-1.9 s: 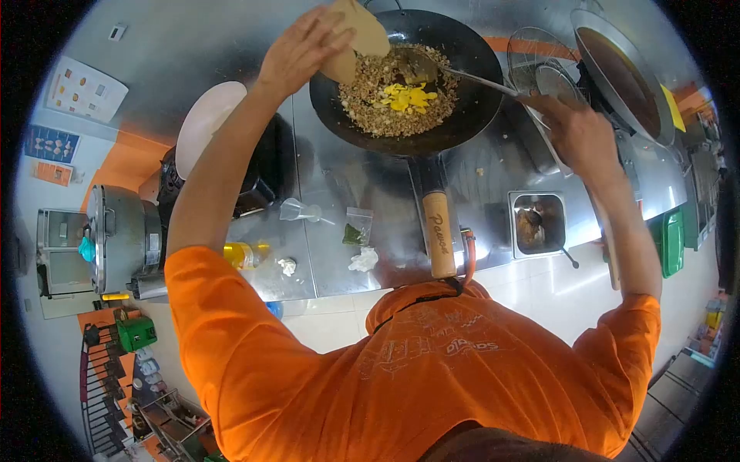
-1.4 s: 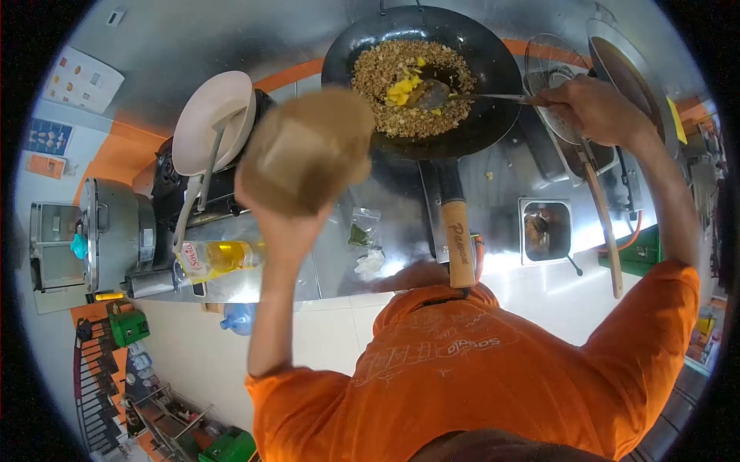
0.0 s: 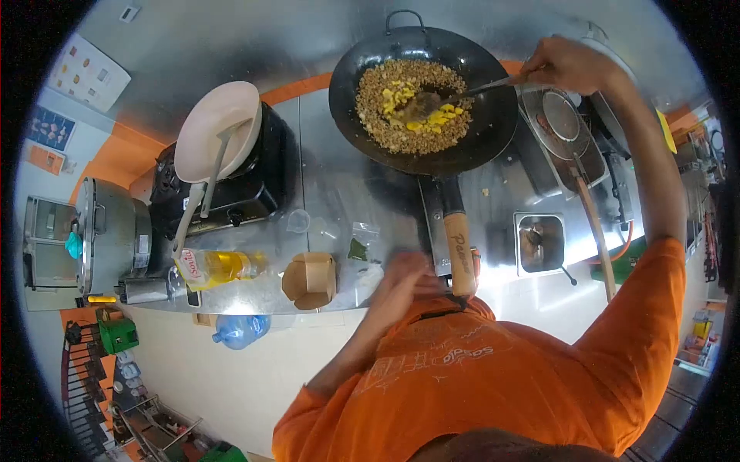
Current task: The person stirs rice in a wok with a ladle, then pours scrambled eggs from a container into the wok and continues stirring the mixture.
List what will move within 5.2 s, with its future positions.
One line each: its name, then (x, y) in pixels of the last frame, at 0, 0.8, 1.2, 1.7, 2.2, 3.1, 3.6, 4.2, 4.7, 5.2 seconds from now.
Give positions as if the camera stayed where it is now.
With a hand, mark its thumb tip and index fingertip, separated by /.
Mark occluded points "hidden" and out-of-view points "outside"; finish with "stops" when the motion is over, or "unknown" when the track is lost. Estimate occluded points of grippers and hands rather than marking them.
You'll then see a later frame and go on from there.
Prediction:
long-handled metal ladle: (480, 89) (448, 59) (415, 45) (435, 46) (461, 44) (431, 47) (462, 49) (437, 45) (444, 39) (461, 44)
left hand: (427, 264)/(425, 262) (472, 228)/(469, 234) (470, 226)/(470, 234) (469, 225)/(467, 235) (470, 223)/(470, 235) (468, 225)/(467, 233) (468, 225)/(467, 233) (467, 225)/(465, 234) (464, 227)/(461, 235) (468, 229)/(466, 231)
right hand: (531, 76)/(526, 74) outside outside outside outside outside outside outside outside outside/(502, 9)

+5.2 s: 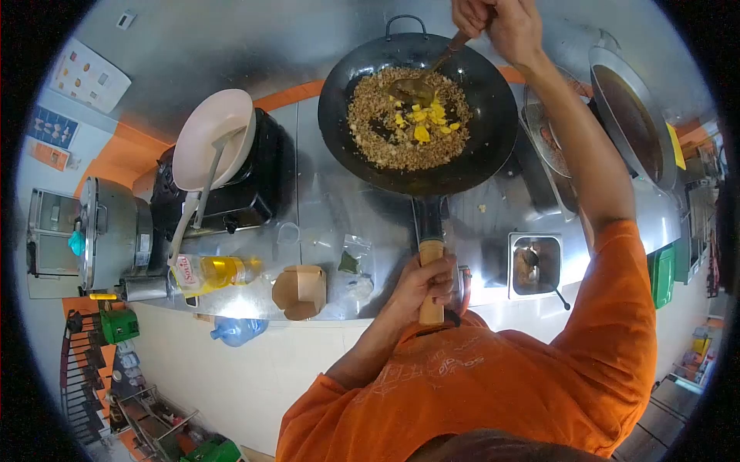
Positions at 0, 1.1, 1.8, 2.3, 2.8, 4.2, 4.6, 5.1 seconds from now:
long-handled metal ladle: (442, 60) (490, 146) (472, 140) (459, 143) (468, 144) (483, 131) (477, 107) (464, 81)
left hand: (449, 258)/(448, 259) (454, 271)/(447, 268) (439, 255)/(458, 264) (455, 286)/(459, 282) (457, 271)/(456, 272) (461, 267)/(460, 266) (459, 269)/(458, 271) (457, 270)/(457, 272)
right hand: outside/(492, 18) (566, 154)/(553, 147) (541, 162)/(526, 155) (528, 163)/(519, 155) (538, 164)/(532, 159) (533, 148)/(525, 144) (526, 108)/(522, 111) (517, 59)/(520, 59)

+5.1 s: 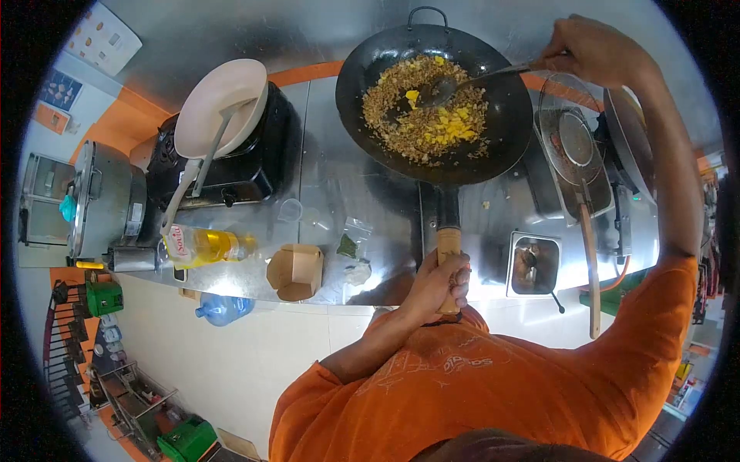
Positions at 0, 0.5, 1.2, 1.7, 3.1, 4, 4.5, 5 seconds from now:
long-handled metal ladle: (491, 74) (475, 60) (447, 64) (477, 77) (484, 62) (470, 66) (485, 61) (537, 108)
left hand: (466, 258)/(465, 260) (465, 260)/(462, 263) (461, 261)/(461, 261) (459, 258)/(458, 257) (458, 261)/(458, 258) (457, 255)/(459, 254) (460, 256)/(460, 257) (429, 236)/(428, 244)
right hand: (546, 61)/(548, 62) (517, 48)/(539, 39) outside outside/(515, 8) (536, 27)/(534, 52) (525, 46)/(527, 68) (536, 30)/(544, 54) (633, 118)/(649, 124)

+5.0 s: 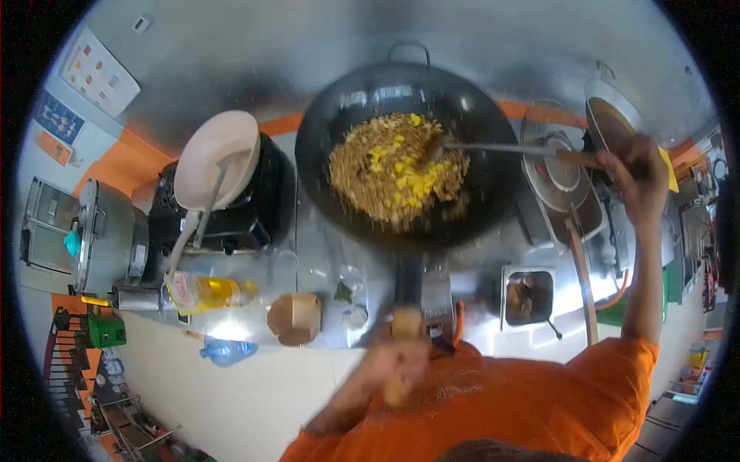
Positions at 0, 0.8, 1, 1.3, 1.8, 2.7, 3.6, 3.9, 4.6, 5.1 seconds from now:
long-handled metal ladle: (509, 148) (514, 111) (500, 108) (514, 126) (455, 160) (453, 162) (470, 181) (516, 163) (509, 136) (494, 164)
black wok with wooden handle: (408, 156) (408, 104) (401, 121) (400, 139) (404, 147) (407, 147) (408, 148) (411, 150) (406, 118) (398, 151)
left hand: (410, 286)/(409, 293) (416, 330)/(435, 322) (443, 291)/(439, 282) (435, 293)/(431, 285) (442, 298)/(437, 292) (447, 293)/(443, 293) (441, 293)/(442, 300) (427, 303)/(424, 301) (430, 320)/(431, 324) (440, 290)/(437, 292)
right hand: (607, 141)/(624, 143) (599, 170)/(602, 148) (596, 130)/(595, 109) (593, 123)/(583, 119) (516, 195)/(506, 183) (520, 195)/(510, 183) (529, 200)/(517, 187) (584, 188)/(575, 178) (584, 172)/(580, 163) (558, 188)/(558, 181)

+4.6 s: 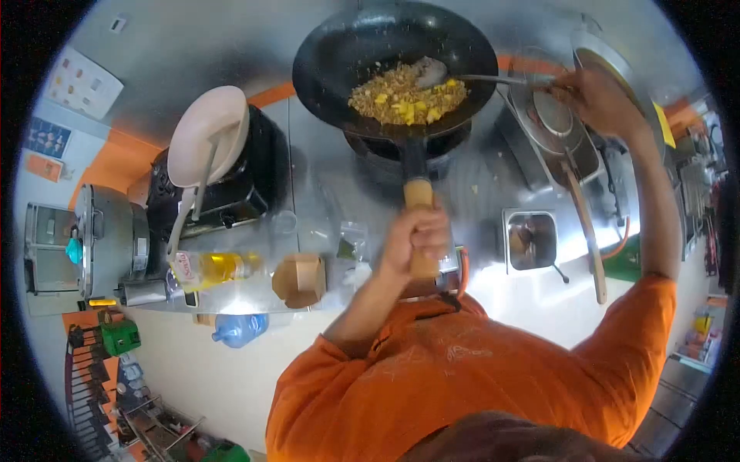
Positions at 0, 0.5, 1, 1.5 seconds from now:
long-handled metal ladle: (499, 80) (487, 109) (490, 129) (492, 134)
black wok with wooden handle: (395, 72) (390, 105) stops
left hand: (437, 265)/(438, 270) (444, 236)/(441, 238) (452, 284)/(446, 288) (439, 277)/(443, 294)
right hand: (578, 113)/(573, 105) (553, 129)/(553, 124) (549, 163)/(556, 155) (546, 174)/(554, 167)

